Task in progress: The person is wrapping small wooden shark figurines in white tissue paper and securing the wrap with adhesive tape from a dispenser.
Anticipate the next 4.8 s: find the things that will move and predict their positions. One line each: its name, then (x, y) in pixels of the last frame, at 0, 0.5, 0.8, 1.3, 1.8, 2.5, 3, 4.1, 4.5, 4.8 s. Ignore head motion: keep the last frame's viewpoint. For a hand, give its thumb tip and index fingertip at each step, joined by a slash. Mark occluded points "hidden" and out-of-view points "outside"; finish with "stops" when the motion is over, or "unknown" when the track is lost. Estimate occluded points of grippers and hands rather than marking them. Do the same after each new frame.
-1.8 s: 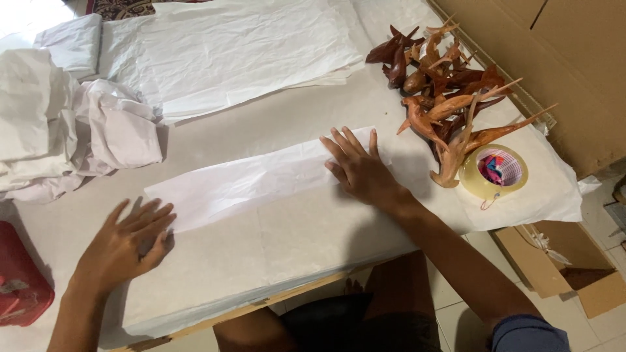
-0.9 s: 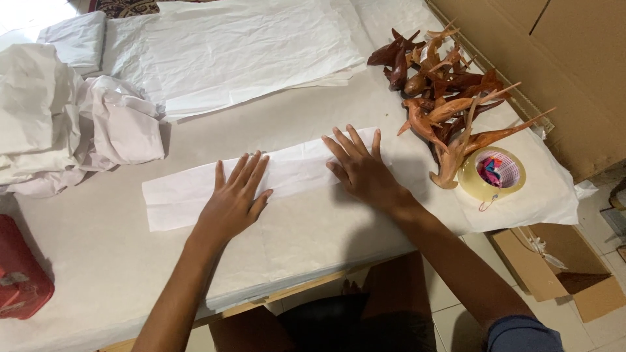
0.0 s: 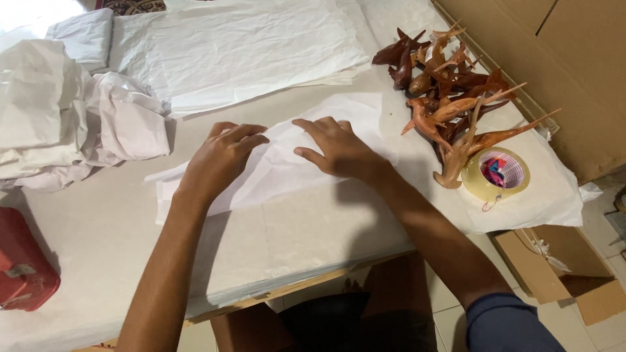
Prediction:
white tissue paper wrapping sheet: (274, 164) (276, 159) (280, 159) (278, 161) (277, 159) (273, 157) (268, 156) (264, 157) stops
left hand: (252, 144)/(262, 144) (267, 163)/(267, 143) (278, 177)/(270, 169) (265, 173)/(261, 168) (265, 169)/(261, 168) (238, 171)/(238, 165) (230, 162)/(227, 157) (224, 149)/(223, 139) (226, 141)/(228, 130) (234, 151)/(233, 126)
right hand: (298, 151)/(297, 126) (315, 193)/(311, 189) (316, 200)/(313, 198) (317, 199)/(316, 196) (314, 195)/(314, 192) (315, 162)/(316, 158) (311, 136)/(310, 137) (288, 185)/(275, 166) (279, 183)/(266, 162) (280, 184)/(265, 162)

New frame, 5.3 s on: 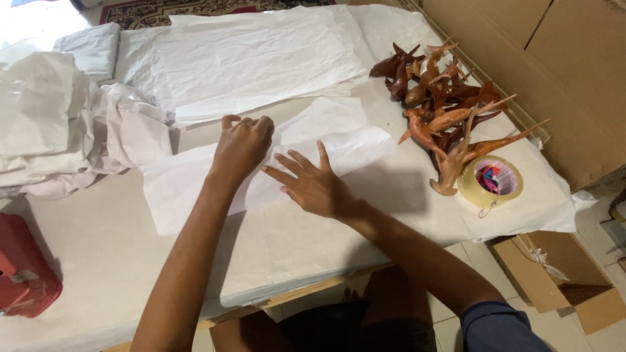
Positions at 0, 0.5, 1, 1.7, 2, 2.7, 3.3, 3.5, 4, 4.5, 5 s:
left hand: (266, 134)/(268, 132) (265, 166)/(267, 164) (267, 187)/(279, 169) (267, 186)/(281, 172) (268, 185)/(281, 172) (266, 184)/(278, 170) (266, 186)/(279, 170) (265, 184)/(279, 170) (255, 183)/(263, 167) (217, 202)/(215, 198) (214, 204)/(207, 202)
right hand: (282, 190)/(266, 169) (286, 188)/(271, 171) (299, 172)/(293, 167) (366, 137)/(355, 125) (354, 145)/(349, 136) (348, 134)/(340, 132) (347, 134)/(346, 129) (346, 130)/(342, 127) (365, 147)/(352, 143) (370, 158)/(358, 152) (376, 157)/(361, 149)

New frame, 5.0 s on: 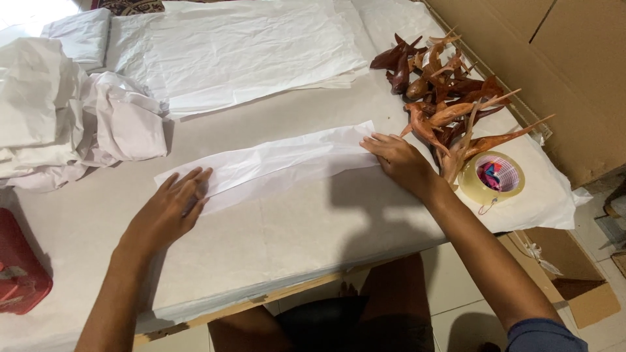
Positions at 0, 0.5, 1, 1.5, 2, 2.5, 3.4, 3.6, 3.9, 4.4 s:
white tissue paper wrapping sheet: (269, 169) (268, 170) (269, 169) (271, 169) (269, 168) (270, 168) (242, 175) stops
left hand: (210, 201)/(202, 199) (171, 214)/(180, 184) (181, 191)/(176, 164) (304, 174)/(307, 150) (302, 175)/(307, 153) (300, 177)/(307, 155) (299, 178)/(296, 163) (297, 180)/(295, 163) (287, 175)/(280, 166) (283, 159)/(288, 164)
right hand: (376, 152)/(360, 144) (379, 155)/(361, 144) (385, 161)/(363, 144) (389, 167)/(372, 143) (375, 190)/(369, 176) (347, 141)/(352, 142) (321, 165)/(298, 135) (315, 170)/(290, 144) (311, 170)/(300, 159) (310, 181)/(290, 148)

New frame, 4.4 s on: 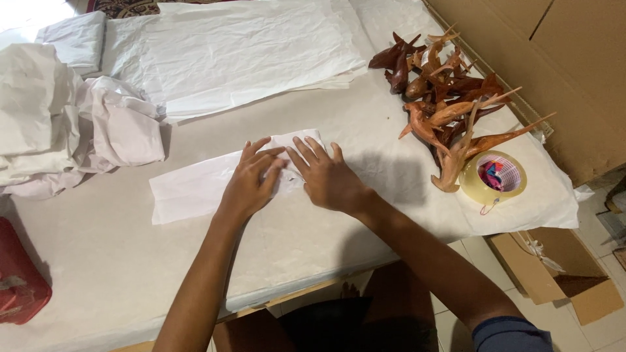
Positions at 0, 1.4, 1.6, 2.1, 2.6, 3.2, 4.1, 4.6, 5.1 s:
left hand: (281, 164)/(287, 168) (290, 190)/(282, 156) (288, 194)/(282, 154) (243, 177)/(235, 150) (152, 197)/(128, 183) (177, 216)/(165, 233) (185, 199)/(173, 203) (218, 181)/(205, 192) (221, 176)/(206, 169)
right hand: (309, 184)/(289, 152) (283, 173)/(276, 145) (283, 178)/(274, 144) (287, 184)/(273, 154) stops

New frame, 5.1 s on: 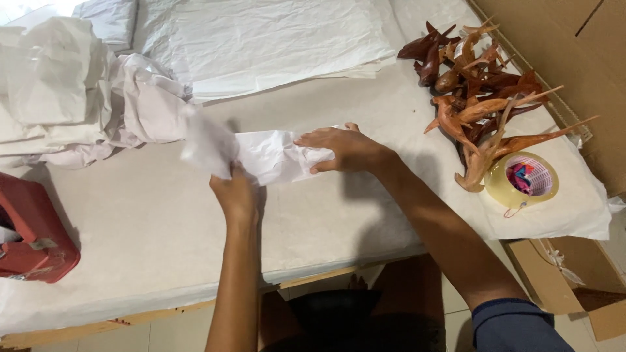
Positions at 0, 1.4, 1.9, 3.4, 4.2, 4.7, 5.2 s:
white tissue paper wrapping sheet: (262, 155) (293, 152) (292, 153) (294, 155) (283, 156) (283, 163) (294, 160)
left hand: (246, 159)/(232, 151) (265, 178)/(298, 142) (264, 179)/(298, 143) (281, 178)/(304, 156) (260, 199)/(258, 183) (284, 178)/(285, 154) (288, 178)/(285, 151)
right hand: (309, 172)/(297, 142) (315, 176)/(305, 128) (316, 176)/(305, 128) (296, 170)/(284, 139) (296, 171)/(286, 143) (291, 180)/(286, 154) (102, 234)/(95, 212)

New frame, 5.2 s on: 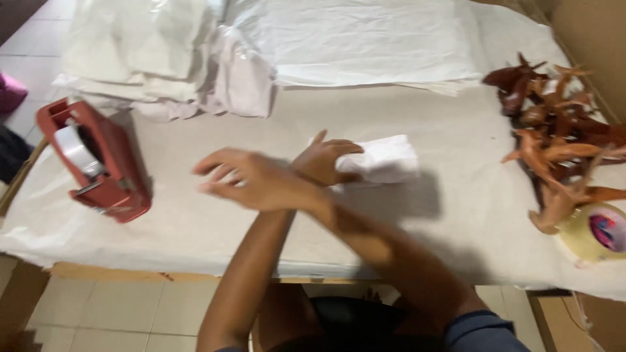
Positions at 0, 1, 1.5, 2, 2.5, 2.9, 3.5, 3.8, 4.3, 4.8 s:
white tissue paper wrapping sheet: (370, 161) (374, 161) (374, 160) (376, 162) (375, 160) (374, 161) (375, 161) (376, 161) (379, 162) (347, 168)
piece of clear adhesive tape: hidden hidden (91, 178) (96, 186) (92, 186) (102, 185) (105, 182) (108, 183) (120, 202) (362, 171)
left hand: (360, 178)/(361, 151) (360, 178)/(362, 151) (361, 177)/(362, 151) (362, 178)/(364, 153) (361, 175)/(363, 151) (359, 176)/(362, 152) (362, 175)/(364, 151) (362, 176)/(365, 152) (367, 180)/(368, 154) (355, 190)/(361, 152)
right hand: (203, 190)/(196, 168) (81, 172)/(93, 180) (78, 187)/(86, 203) (87, 205)/(101, 214) (78, 205)/(93, 215) (98, 203)/(116, 214) (99, 197)/(117, 212) (104, 200)/(120, 213) (116, 219)/(138, 220) (362, 172)/(364, 178)

